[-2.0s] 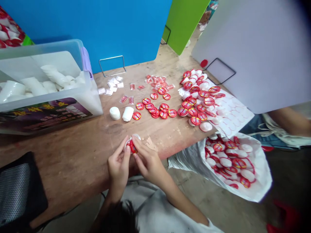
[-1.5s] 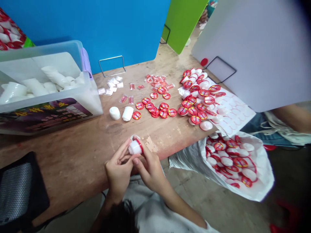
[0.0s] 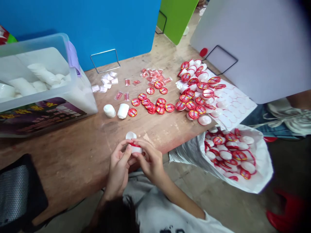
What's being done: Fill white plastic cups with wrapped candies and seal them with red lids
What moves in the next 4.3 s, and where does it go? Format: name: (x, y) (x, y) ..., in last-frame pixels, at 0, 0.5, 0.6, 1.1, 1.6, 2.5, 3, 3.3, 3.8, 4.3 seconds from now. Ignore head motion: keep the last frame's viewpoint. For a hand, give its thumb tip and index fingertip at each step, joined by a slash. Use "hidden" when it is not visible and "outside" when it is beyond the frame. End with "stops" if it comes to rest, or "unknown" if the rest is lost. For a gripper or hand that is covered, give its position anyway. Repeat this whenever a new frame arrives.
white plastic cup: (136, 150) (176, 117) (192, 105) (181, 99) (173, 95) stops
red lid: (136, 145) (175, 112) (191, 101) hidden hidden hidden hidden hidden hidden hidden
white plastic cup: (131, 136) (131, 136) (131, 139) (132, 137) (120, 135) (112, 136) (109, 135) (107, 136) (115, 134) (125, 145)
red wrapped candy: hidden hidden hidden hidden hidden (135, 83) (114, 83) (116, 84) (114, 132) (124, 143)
white wrapped candy: hidden hidden hidden hidden hidden hidden hidden (112, 80) (114, 127) (126, 141)
left hand: (133, 144)/(133, 142) (133, 144)/(126, 132) (131, 143)/(127, 133) (132, 140)/(135, 135) (121, 139)/(118, 130) (113, 139)/(110, 131) (111, 139)/(105, 131) (110, 138)/(105, 131) (116, 136)/(113, 127) (126, 140)/(127, 138)
right hand: (136, 153)/(132, 143) (181, 111)/(175, 112) (196, 92)/(190, 99) (165, 89)/(168, 86) (154, 84)/(157, 83) (136, 86)/(136, 85) (113, 85)/(114, 83) (117, 88)/(117, 86) (117, 130)/(118, 131) (135, 126)/(132, 131)

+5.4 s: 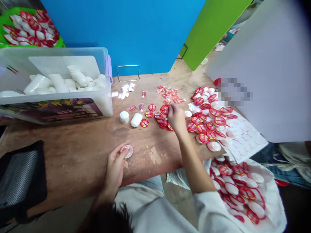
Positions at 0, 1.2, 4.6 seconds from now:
white plastic cup: (127, 151) (139, 167) hidden
red lid: (170, 110) (144, 165) hidden
left hand: (129, 148)/(129, 143) (140, 168)/(141, 153) (128, 141)/(128, 138)
right hand: (167, 110)/(162, 112) (138, 178)/(140, 156) unknown

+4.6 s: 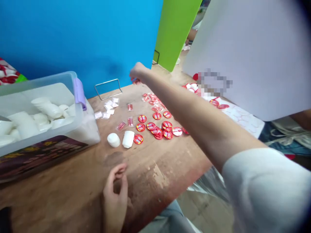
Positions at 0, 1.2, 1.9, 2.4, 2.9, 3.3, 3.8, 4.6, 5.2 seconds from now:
stack of white plastic cups: (128, 139) (126, 165) (124, 169) (121, 158) (122, 166) stops
white plastic cup: hidden hidden hidden (123, 154) (102, 181) (122, 183) (129, 175) (151, 202) (125, 200)
red wrapped candy: (130, 107) (129, 116) (130, 119) (131, 121) (109, 102) (118, 118) (140, 161) (161, 209) (127, 203)
white wrapped candy: hidden hidden hidden hidden hidden (106, 115) (135, 158) (157, 194) (128, 204)
left hand: (124, 173)/(122, 167) (129, 167)/(122, 156) (124, 160)/(124, 153) (124, 157)/(118, 147) (110, 183)/(93, 174) (124, 187)/(112, 176) (133, 181)/(124, 168) (158, 211)/(147, 186) (130, 193)/(128, 183)

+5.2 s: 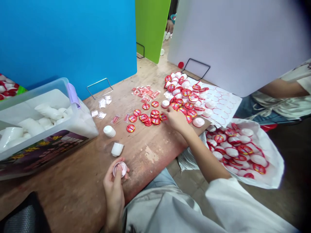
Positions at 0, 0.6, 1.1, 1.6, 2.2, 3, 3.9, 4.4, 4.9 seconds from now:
white plastic cup: (120, 170) (126, 166) (132, 160) (136, 161) (145, 164) (141, 158) (150, 160) (153, 165) (157, 152)
red lid: (164, 116) (161, 118) (138, 160) (141, 158) (147, 157) (146, 156) (151, 154) (151, 159) (154, 151)
red wrapped candy: (120, 170) (126, 165) hidden hidden hidden hidden hidden hidden hidden
white wrapped candy: (123, 172) (129, 167) hidden hidden hidden hidden hidden hidden hidden
left hand: (123, 165)/(122, 160) (129, 161)/(128, 156) (134, 156)/(131, 149) (138, 163)/(130, 151) unknown
right hand: (165, 118)/(163, 113) (158, 126)/(157, 117) (138, 168)/(134, 151) (142, 169)/(136, 152) (139, 169)/(138, 161) (141, 168)/(141, 151) (145, 163)/(146, 149) (152, 156)/(146, 162) (155, 128)/(154, 151)

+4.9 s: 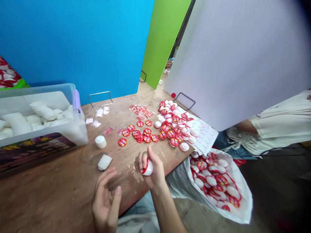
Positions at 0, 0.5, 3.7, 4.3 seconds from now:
white plastic cup: (148, 168) (142, 163) (143, 155) (123, 174)
red lid: (145, 167) (140, 159) (142, 150) (121, 168)
left hand: (118, 185)/(116, 174) (138, 174)/(136, 160) (136, 151)/(139, 156) (121, 176)/(122, 166)
right hand: (149, 145)/(145, 166) (142, 141)/(144, 159) (152, 124)/(147, 126) (131, 170)/(125, 160)

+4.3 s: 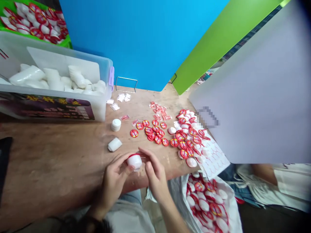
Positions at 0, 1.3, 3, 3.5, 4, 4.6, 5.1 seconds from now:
white plastic cup: (135, 162) (139, 171) (210, 155) (206, 138) (204, 128) hidden hidden
red lid: (134, 155) (136, 165) (210, 153) (206, 136) (204, 127) hidden hidden
white wrapped candy: hidden hidden (132, 94) (132, 94) (132, 94) (130, 94) (126, 112)
left hand: (134, 162)/(134, 154) (142, 175)/(139, 160) (109, 150)/(108, 144) (122, 148)/(119, 138) (119, 145)/(117, 139) (114, 135)/(117, 136) (113, 133)/(115, 133)
right hand: (148, 162)/(141, 150) (143, 156)/(135, 167) (200, 154)/(205, 146) unknown

